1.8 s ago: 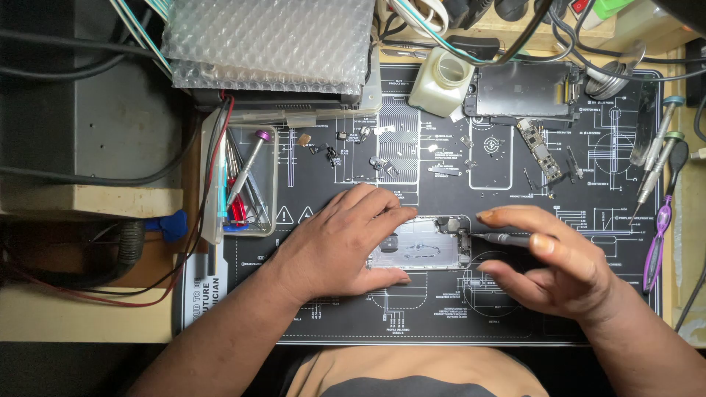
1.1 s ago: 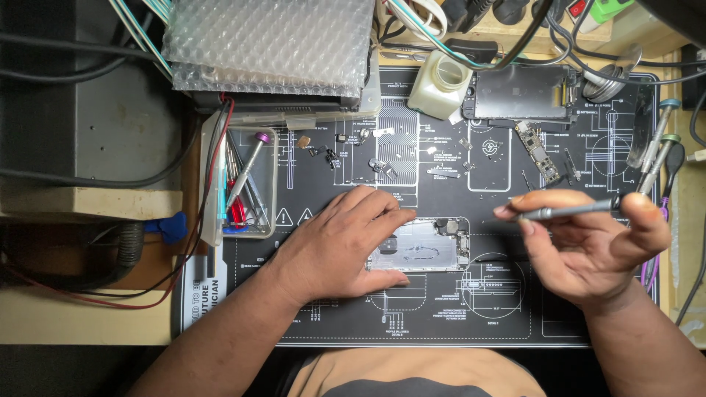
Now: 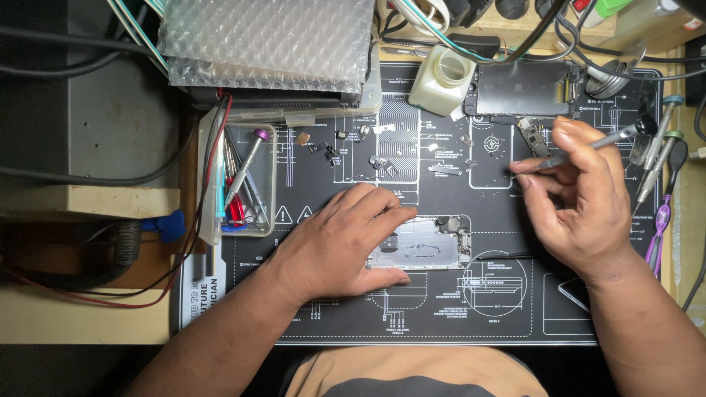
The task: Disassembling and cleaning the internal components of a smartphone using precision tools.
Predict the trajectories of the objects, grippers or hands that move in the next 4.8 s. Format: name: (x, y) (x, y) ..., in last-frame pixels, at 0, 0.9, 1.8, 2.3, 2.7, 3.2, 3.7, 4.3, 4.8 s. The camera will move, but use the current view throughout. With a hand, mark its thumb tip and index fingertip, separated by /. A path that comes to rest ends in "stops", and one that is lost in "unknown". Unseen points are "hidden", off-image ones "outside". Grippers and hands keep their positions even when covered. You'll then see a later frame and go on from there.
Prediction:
gray precision screwdriver with black cap: (581, 150) (550, 229) (496, 264) (500, 259) (494, 276) (495, 275) (499, 259) (556, 175) (533, 163)
left hand: (406, 282)/(412, 215) (409, 274)/(409, 210) (408, 268)/(408, 202) stops
right hand: (531, 178)/(558, 138) (526, 252)/(582, 224) (479, 281)/(516, 283) (518, 269)/(520, 260) (514, 302)/(501, 267) (492, 289)/(511, 304) (484, 277)/(483, 241) (517, 185)/(510, 181) (486, 187)/(501, 159)

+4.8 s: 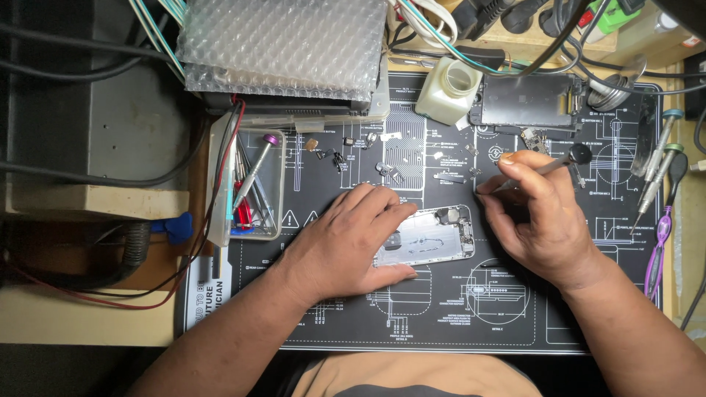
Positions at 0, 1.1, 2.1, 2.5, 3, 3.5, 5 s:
gray precision screwdriver with black cap: (537, 172) (506, 245) (502, 257) (496, 262) (498, 260) (502, 254) (573, 179)
right hand: (490, 195)/(507, 168) (510, 249)/(487, 237) (514, 270)/(521, 259) (497, 270)/(518, 279) (491, 267)/(529, 270) (486, 267)/(539, 261) (536, 206)/(541, 169)

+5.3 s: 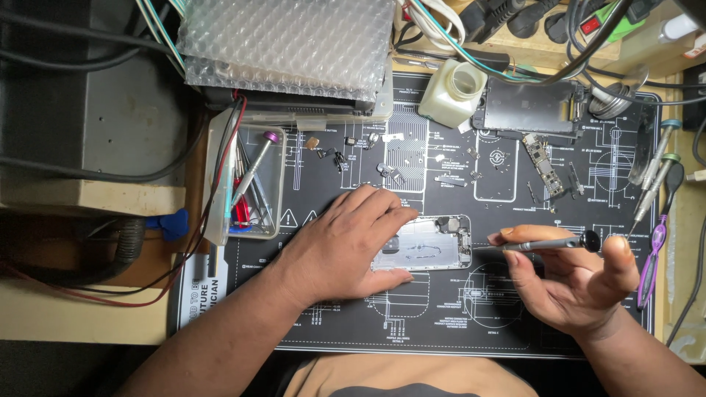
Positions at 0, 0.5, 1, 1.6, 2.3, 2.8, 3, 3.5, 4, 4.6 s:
gray precision screwdriver with black cap: (538, 245) (519, 251) (514, 255) (504, 274) (503, 270) (505, 270) (507, 261) (572, 239) (542, 152) (618, 188)
right hand: (514, 259)/(613, 250) (503, 268)/(570, 238) (508, 266)/(499, 242) (524, 294)/(522, 284) (510, 285)/(528, 287) (500, 277)/(532, 289) (492, 285)/(545, 270) (528, 250)/(636, 274) (507, 188)/(513, 146) (599, 208)/(579, 183)

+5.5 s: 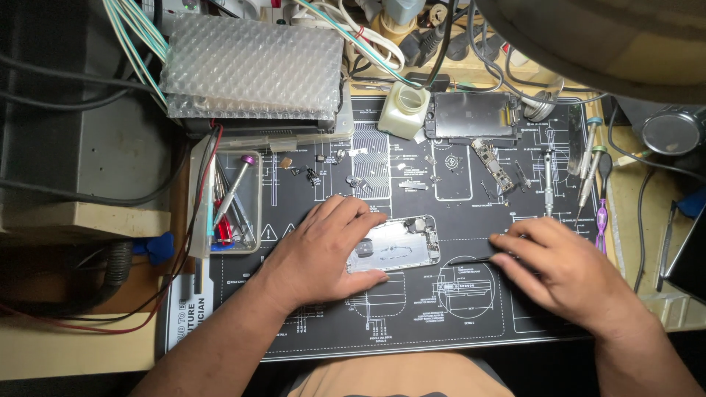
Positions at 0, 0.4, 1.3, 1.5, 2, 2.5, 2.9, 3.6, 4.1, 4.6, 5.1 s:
silver phone rear housing: (389, 245) (396, 245) (401, 278) stops
black tweezers: (492, 260) (526, 267) (501, 290) (501, 274) (493, 276) (486, 270) (499, 252) (520, 212) (497, 201) (518, 218) (511, 270)
tiny metal bracket: hidden hidden hidden hidden hidden hidden (440, 250) (467, 200) (445, 191) hidden hidden
left hand: (384, 281)/(383, 219) (403, 287)/(385, 210) (399, 337)/(415, 276) (397, 334)/(414, 276) stops
right hand: (500, 263)/(494, 240) (509, 257)/(511, 243) (471, 287)/(470, 269) (477, 273)/(476, 262) (469, 274)/(466, 268) (465, 273)/(462, 265) (476, 260)/(472, 256) (500, 215)/(498, 207) (477, 205)/(475, 201) (495, 222)/(498, 210) (487, 274)/(488, 262)

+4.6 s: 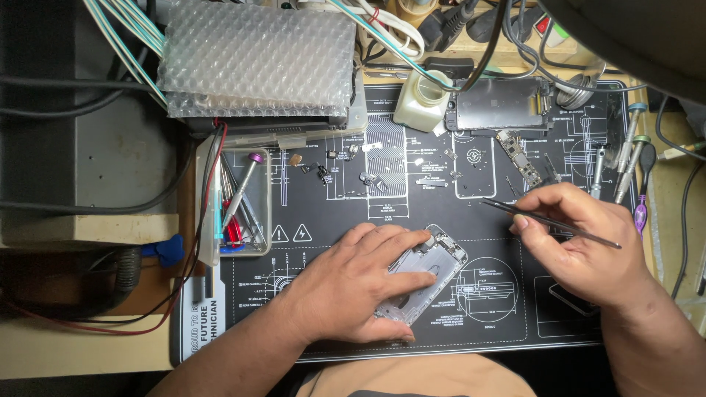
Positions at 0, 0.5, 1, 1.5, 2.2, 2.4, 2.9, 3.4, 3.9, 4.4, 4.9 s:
black tweezers: (552, 223) (541, 281) (536, 290) (500, 298) (462, 299) (461, 299) (462, 297) (466, 300) (476, 304) (477, 318) (478, 261)
left hand: (413, 341)/(430, 279) (414, 338)/(432, 279) (414, 338)/(432, 278) (414, 270)/(412, 233) (407, 271)/(414, 245) (407, 270)/(414, 245) (407, 269)/(414, 242) (406, 271)/(414, 242) (399, 260)/(410, 242) (412, 271)/(395, 266) (392, 266)/(397, 258)
right hand: (521, 222)/(525, 208) (511, 277)/(513, 264) (508, 287)/(505, 274) (480, 296)/(475, 277) (460, 305)/(443, 285) (464, 308)/(433, 281) (463, 303)/(434, 278) (466, 308)/(437, 280) (476, 309)/(446, 281) (465, 326)/(447, 303) (440, 267)/(458, 250)

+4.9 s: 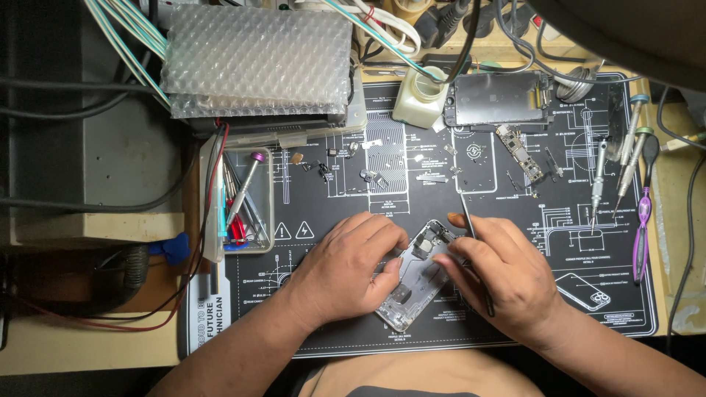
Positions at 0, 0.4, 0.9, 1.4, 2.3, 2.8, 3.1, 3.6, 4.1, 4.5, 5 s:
silver phone rear housing: (422, 276) (419, 275) (420, 274) (422, 274) (421, 277) (417, 271) (402, 252) (398, 248) (405, 247) (412, 242) (408, 240)
black tweezers: (477, 255) (455, 253) (475, 273) (677, 209) (554, 102) (522, 224) (526, 232) (509, 245) stops
small square phone component with flex cable: (425, 246) (423, 247) (437, 279) (592, 211) (497, 108) stops
purple toothbrush: (643, 208) (643, 208) (643, 208) (643, 208) (643, 208) (643, 208) (643, 208) (643, 208) (643, 208) (643, 208) (657, 218)
left hand: (392, 261)/(396, 253) (392, 263)/(395, 251) (391, 264)/(396, 249) (390, 261)/(396, 249) (391, 264)/(396, 251) (387, 263)/(400, 250) (364, 239)/(387, 236) (400, 260)/(387, 231) (397, 275)/(414, 224) (404, 272)/(418, 220) (400, 276)/(413, 212)
right hand: (440, 261)/(456, 244) (417, 262)/(444, 258) (447, 297)/(467, 296) (601, 213)/(660, 219) (512, 106)/(537, 110) (530, 234)/(506, 218) (523, 253)/(512, 234) (513, 253)/(491, 238) (509, 262)/(504, 250) (611, 211)/(619, 203) (656, 252)/(673, 227)

